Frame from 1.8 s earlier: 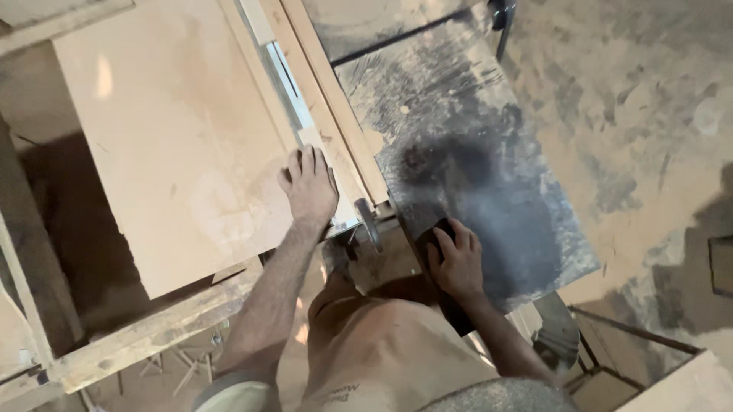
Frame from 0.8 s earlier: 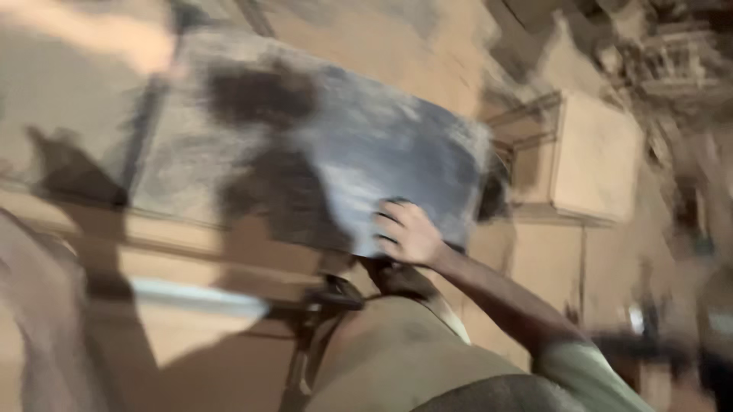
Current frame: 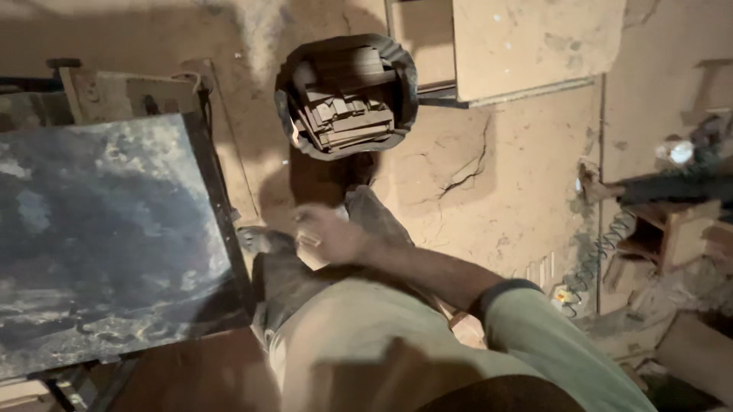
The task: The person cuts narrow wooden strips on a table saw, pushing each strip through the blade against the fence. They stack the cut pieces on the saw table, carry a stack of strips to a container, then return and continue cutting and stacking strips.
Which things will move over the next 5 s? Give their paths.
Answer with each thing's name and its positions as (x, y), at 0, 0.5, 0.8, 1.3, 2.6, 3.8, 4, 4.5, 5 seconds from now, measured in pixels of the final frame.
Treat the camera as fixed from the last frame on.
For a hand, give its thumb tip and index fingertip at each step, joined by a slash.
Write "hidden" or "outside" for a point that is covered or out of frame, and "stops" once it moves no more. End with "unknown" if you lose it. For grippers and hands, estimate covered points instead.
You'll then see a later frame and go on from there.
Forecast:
bundle of wooden strips: (347, 112) (347, 112) (347, 112) (346, 111) (345, 113) (336, 119) (330, 121) (329, 112) (333, 116)
left hand: (306, 227)/(311, 208) (346, 104)/(343, 99) (321, 70)/(313, 73) (341, 73)/(340, 80) unknown
right hand: (301, 242)/(291, 225) (379, 121)/(378, 120) (369, 85)/(369, 95) (350, 100)/(349, 107) (363, 79)/(351, 81) (327, 110)/(341, 113) (325, 110)/(336, 115) (321, 111)/(323, 110) (323, 104)/(322, 106)

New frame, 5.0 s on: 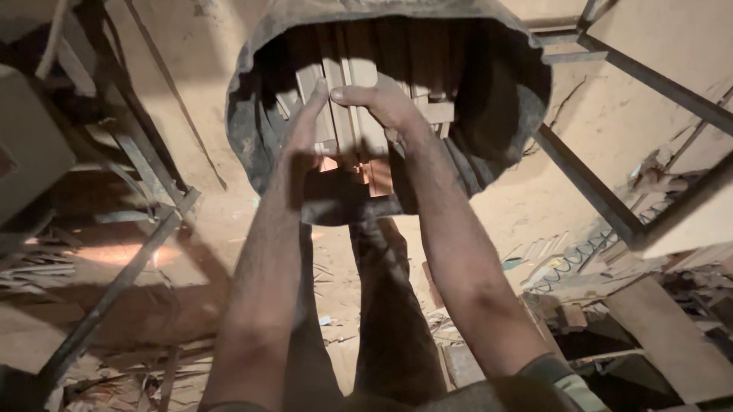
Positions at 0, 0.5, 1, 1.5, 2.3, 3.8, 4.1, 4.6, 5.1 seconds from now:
bundle of wooden strips: (348, 119) (402, 189) outside outside outside outside outside outside outside
left hand: (324, 53)/(356, 63) (407, 213)/(389, 176) outside outside outside outside outside outside outside
right hand: (332, 93)/(330, 82) (414, 220)/(407, 173) outside outside outside outside outside outside outside

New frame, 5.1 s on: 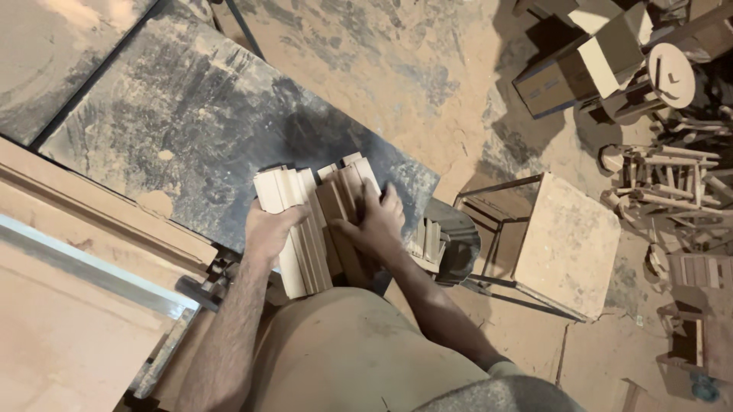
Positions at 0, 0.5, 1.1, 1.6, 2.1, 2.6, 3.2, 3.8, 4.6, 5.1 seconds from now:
left hand: (305, 208)/(302, 195) (307, 210)/(302, 198) (310, 212)/(300, 195) (307, 211)/(301, 194) (307, 212)/(299, 196) (306, 211)/(302, 194) (308, 211)/(304, 197) (308, 213)/(305, 195) (311, 202)/(300, 185) (298, 209)/(283, 195)
right hand: (335, 226)/(366, 180) (337, 236)/(360, 195) (356, 229)/(362, 208) (341, 248)/(359, 214) (379, 224)/(397, 197) (380, 197)/(388, 197) (337, 250)/(371, 185) (360, 238)/(364, 180) (347, 228)/(357, 174) (339, 235)/(353, 182)

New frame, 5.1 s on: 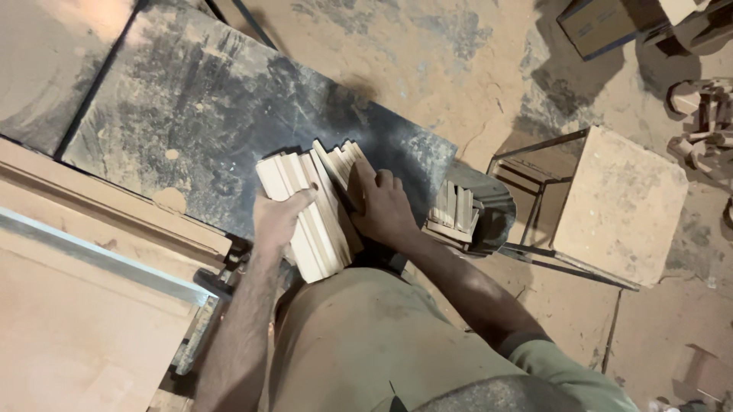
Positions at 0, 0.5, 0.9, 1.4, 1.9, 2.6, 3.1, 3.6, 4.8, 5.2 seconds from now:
bundle of wooden strips: (325, 209) (313, 213) (320, 208) (327, 203) (321, 212) (328, 209) (316, 213) (310, 215) (322, 209) (326, 207)
left hand: (309, 192)/(294, 178) (307, 193)/(300, 178) (315, 192)/(301, 172) (316, 190)/(301, 171) (297, 201)/(293, 187) (305, 197)/(292, 183) (299, 199)/(290, 181) (290, 208)/(283, 189) (284, 215)/(294, 196) (302, 205)/(292, 186)
right hand: (355, 214)/(365, 158) (342, 230)/(342, 172) (341, 232)/(357, 158) (345, 228)/(357, 159) (344, 213)/(353, 153) (349, 208)/(376, 142) (332, 225)/(343, 163) (321, 240)/(338, 166) (334, 223)/(344, 153) (339, 218)/(339, 153)

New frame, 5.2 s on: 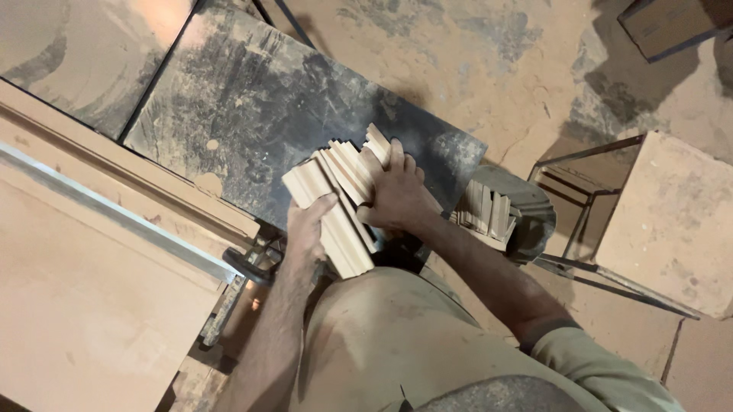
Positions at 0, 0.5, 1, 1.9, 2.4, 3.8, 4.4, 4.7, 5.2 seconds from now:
bundle of wooden strips: (353, 201) (352, 200) (349, 202) (346, 198) (358, 178) (382, 175) (378, 165) stops
pale narrow wooden strip: hidden hidden hidden hidden hidden (304, 215) (162, 289) (190, 265) (213, 229)
left hand: (330, 198)/(322, 179) (330, 198)/(324, 180) (324, 203)/(318, 188) (316, 202)/(312, 193) (335, 176)/(281, 158) (291, 215)/(294, 205) (155, 293)/(153, 271) (205, 289)/(208, 262) (226, 231)/(195, 217)
right hand: (364, 214)/(368, 149) (358, 224)/(363, 156) (355, 220)/(365, 153) (357, 209)/(365, 145) (361, 195)/(373, 131) (360, 209)/(386, 130) (358, 200)/(379, 125) (355, 198)/(374, 124) (363, 198)/(381, 122)

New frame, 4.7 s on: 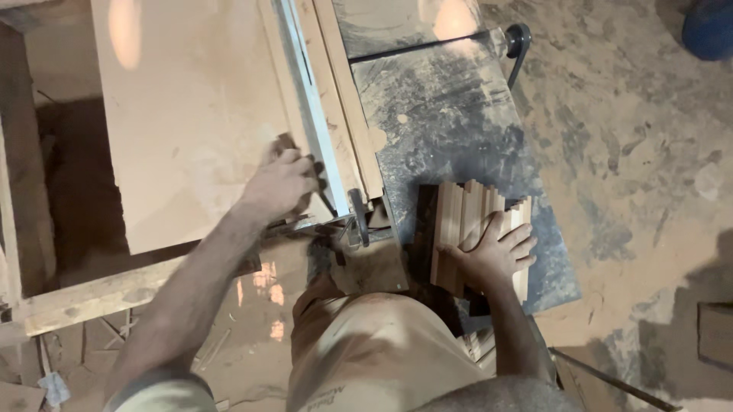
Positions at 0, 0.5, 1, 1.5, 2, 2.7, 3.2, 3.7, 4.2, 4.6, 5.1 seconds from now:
bundle of wooden strips: (481, 241) (483, 242) (487, 246) (488, 257) (487, 263) (468, 239) (466, 233) (472, 230) (474, 246) stops
pale narrow wooden strip: (302, 181) (328, 172) (333, 173) (318, 127) (294, 38) hidden hidden hidden hidden hidden hidden
tan narrow wooden strip: hidden hidden hidden hidden hidden hidden (312, 143) (321, 159) (319, 157) (299, 94) hidden
left hand: (295, 205)/(313, 190) (334, 182)/(326, 153) (337, 202)/(327, 158) (325, 156)/(316, 112) (300, 46)/(292, 16) (435, 220)/(427, 221) (302, 150)/(305, 140) (316, 176)/(329, 160) (319, 182)/(312, 138) (296, 119)/(296, 74) outside
right hand: (442, 247)/(503, 212) (447, 253)/(510, 216) (450, 260)/(512, 221) (453, 273)/(514, 233) (453, 280)/(517, 238) (431, 248)/(498, 211) (425, 233)/(485, 199) (432, 232)/(489, 199) (435, 254)/(493, 216) (432, 258)/(493, 227) (433, 258)/(500, 219)

